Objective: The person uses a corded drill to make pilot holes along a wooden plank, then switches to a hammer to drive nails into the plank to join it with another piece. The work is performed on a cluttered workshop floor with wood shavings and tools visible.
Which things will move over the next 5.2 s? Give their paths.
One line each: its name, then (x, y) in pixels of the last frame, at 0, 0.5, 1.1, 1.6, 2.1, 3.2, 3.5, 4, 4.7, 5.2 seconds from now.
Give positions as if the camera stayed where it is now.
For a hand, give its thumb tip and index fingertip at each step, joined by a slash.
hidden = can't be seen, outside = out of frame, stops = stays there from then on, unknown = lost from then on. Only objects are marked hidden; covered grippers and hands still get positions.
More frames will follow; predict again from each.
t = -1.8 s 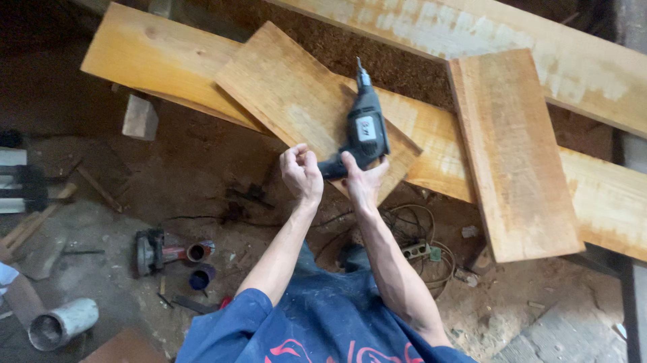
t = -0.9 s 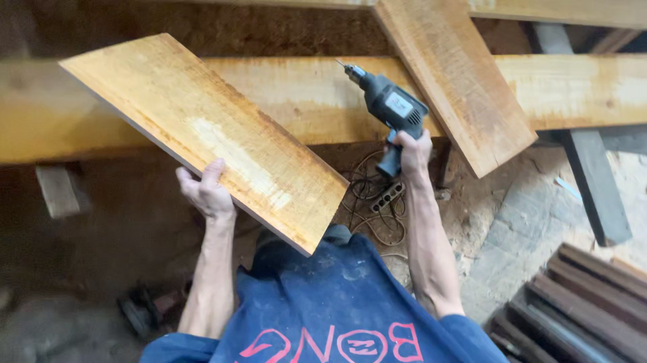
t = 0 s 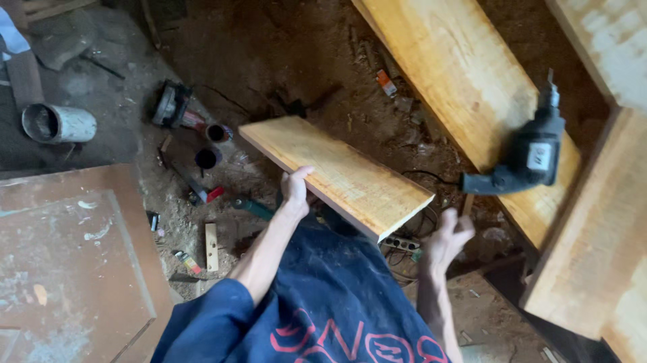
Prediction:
dark corded drill: (534, 151) (534, 151) (534, 151) (534, 151) (534, 151) (534, 151) (534, 151) (534, 151) (526, 162) (549, 201)
short wooden board with pale patch: (336, 173) (297, 92) (292, 61) (292, 61) (292, 61) (292, 61) (292, 61) (292, 61) hidden hidden
short brownish wooden board: (598, 222) (598, 222) (598, 222) (506, 189) (423, 302) (315, 81) (305, 21) (305, 21) hidden hidden
left hand: (310, 168)/(304, 164) (277, 117)/(274, 121) (328, 107)/(333, 122) (439, 223)/(433, 224) (389, 315)/(398, 307) (318, 70)/(324, 79) (330, 64)/(334, 70) (410, 112)/(410, 113) (534, 149)/(516, 158) (524, 126)/(536, 110)
right hand: (452, 209)/(459, 215) (321, 123)/(323, 123) (320, 145)/(320, 143) (479, 267)/(482, 258) (350, 340)/(362, 338) (323, 72)/(323, 69) (334, 51)/(334, 52) (440, 125)/(466, 153) (502, 164)/(508, 153) (505, 201)/(514, 191)

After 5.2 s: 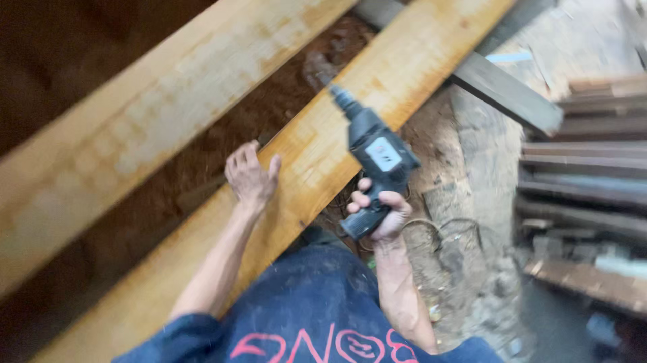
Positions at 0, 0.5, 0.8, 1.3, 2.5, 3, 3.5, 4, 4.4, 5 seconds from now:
dark corded drill: (381, 156) (353, 150) (338, 142) (357, 137) (392, 115) (489, 118) (544, 45) (587, 10) (522, 16) (377, 56)
long wooden plank with whitish patches: (162, 116) (162, 116) (180, 97) (184, 76) (177, 83) (237, 109) (270, 155) (264, 136) (250, 155) (246, 145)
left hand: (280, 155)/(259, 143) (287, 175)/(268, 170) (238, 133)/(231, 105) (196, 81)/(206, 56) (207, 79)/(173, 74) (264, 109)/(218, 95) (289, 140)/(261, 136) (288, 129)/(259, 126) (292, 123)/(261, 122) (295, 106)/(264, 108)
right hand: (386, 195)/(368, 177) (374, 188)/(357, 161) (363, 185)/(348, 158) (373, 184)/(361, 155) (408, 165)/(401, 130) (485, 173)/(468, 131) (534, 107)/(513, 75) (557, 59)/(535, 28) (533, 25)/outside (400, 37)/(368, 12)

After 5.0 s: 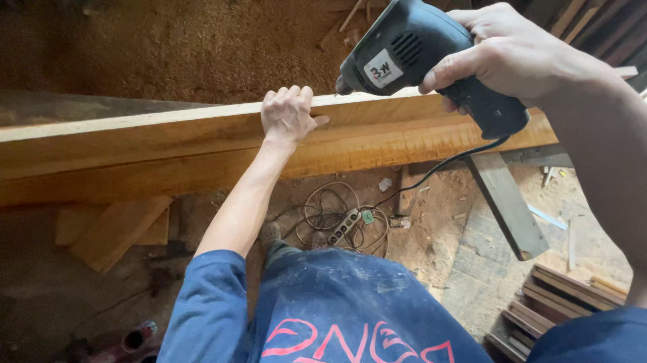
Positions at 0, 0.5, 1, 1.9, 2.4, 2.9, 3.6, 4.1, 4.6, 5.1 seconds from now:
dark corded drill: (409, 52) (407, 44) (404, 38) (384, 6) (383, 22) (381, 11) (389, 13) (388, 9) (388, 11) (387, 15)
long wooden plank with whitish patches: (268, 123) (260, 126) (253, 122) (263, 127) (265, 130) (256, 126) stops
left hand: (324, 122)/(300, 107) (324, 119)/(303, 103) (323, 113)/(301, 99) (324, 116)/(304, 101) (328, 125)/(307, 107) outside outside outside outside outside
right hand: (431, 80)/(418, 56) (434, 71)/(423, 52) (422, 67)/(410, 46) (418, 40)/(427, 43) (418, 50)/(420, 42) (411, 44)/(409, 33) (415, 48)/(421, 35) (410, 45)/(409, 33) (411, 44)/(410, 34) (412, 47)/(422, 39)

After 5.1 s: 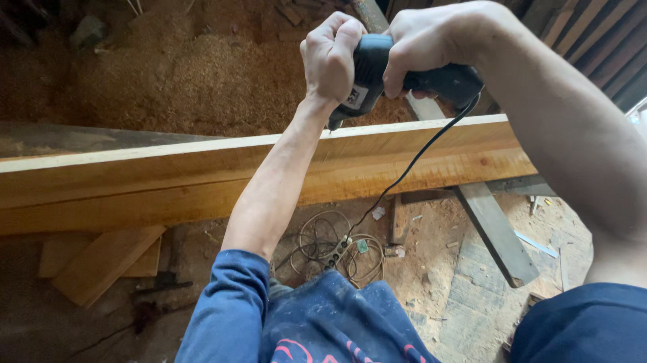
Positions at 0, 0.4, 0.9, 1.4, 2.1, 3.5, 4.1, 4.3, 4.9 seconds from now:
dark corded drill: (372, 71) (372, 74) (374, 81) (377, 84) (376, 86) (561, 49) outside outside outside
long wooden plank with whitish patches: (258, 158) (258, 158) (258, 158) (258, 158) (258, 158) (301, 161) (385, 139) (386, 152) (391, 172)
left hand: (350, 23)/(361, 36) (351, 23)/(359, 46) (354, 33)/(363, 57) (357, 36)/(363, 61) (356, 42)/(366, 53) (384, 155)/(357, 150) (476, 146)/(457, 123) (458, 156)/(433, 138) (479, 170)/(455, 156)
right hand: (393, 95)/(401, 89) (395, 98)/(392, 82) (401, 104)/(398, 87) (397, 113)/(390, 96) (400, 111)/(403, 101) (579, 83)/(589, 93) outside outside outside

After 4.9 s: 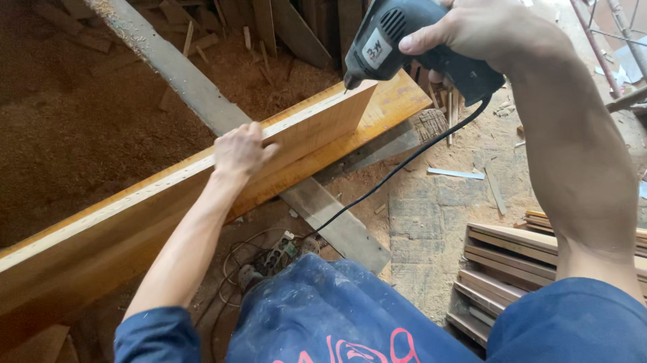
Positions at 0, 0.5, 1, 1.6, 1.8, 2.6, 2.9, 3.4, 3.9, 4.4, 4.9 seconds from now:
dark corded drill: (399, 35) (402, 43) (403, 38) (404, 38) (405, 38) (406, 39) (409, 37) (415, 39) (417, 40) (397, 46) (389, 50)
long wooden plank with whitish patches: (147, 217) (163, 220) (160, 223) (162, 219) (157, 224) (150, 230) (147, 232) (151, 222) (150, 222) (143, 230) (140, 228)
left hand: (280, 148)/(251, 145) (322, 135)/(309, 117) (323, 133)/(310, 119) (326, 134)/(314, 120) (326, 134)/(314, 120) (327, 135)/(317, 121) (327, 135)/(319, 122) (327, 133)/(320, 120) (328, 133)/(322, 119) (330, 137)/(320, 122) (343, 118)/(339, 85)
right hand: (408, 49)/(413, 43) (408, 55)/(412, 48) (407, 52)/(414, 44) (410, 53)/(412, 43) (410, 53)/(412, 43) (410, 52)/(415, 46) (411, 52)/(417, 46) (421, 52)/(431, 45) (421, 58)/(428, 50) (411, 73)/(424, 62) (404, 75)/(418, 77)

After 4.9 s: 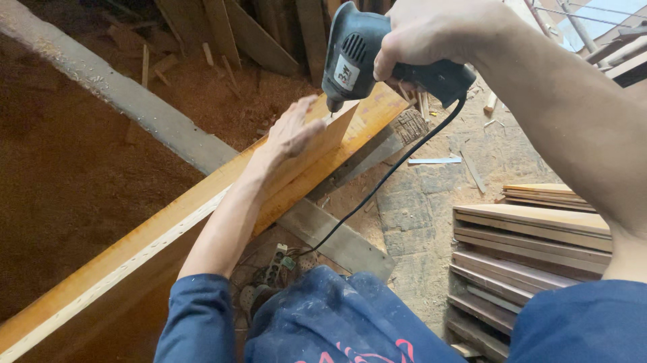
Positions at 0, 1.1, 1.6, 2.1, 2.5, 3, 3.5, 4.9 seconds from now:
dark corded drill: (362, 52) (367, 72) (366, 72) (364, 74) (362, 76) (364, 77) (368, 76) outside
long wooden plank with whitish patches: (142, 277) (142, 277) (142, 277) (142, 277) (142, 277) (142, 277) (142, 277) outside
left hand: (325, 123)/(315, 91) (347, 30)/(353, 43) (346, 31)/(350, 43) (343, 37)/(349, 48) (342, 37)/(346, 49) (341, 39)/(347, 49) (345, 39)/(350, 48) (65, 358)/outside
right hand: (382, 75)/(394, 74) (387, 100)/(399, 89) (387, 98)/(396, 92) (387, 100)/(393, 96) (384, 102)/(393, 96) (383, 103)/(389, 97) (386, 103)/(385, 94) (51, 260)/(40, 228)

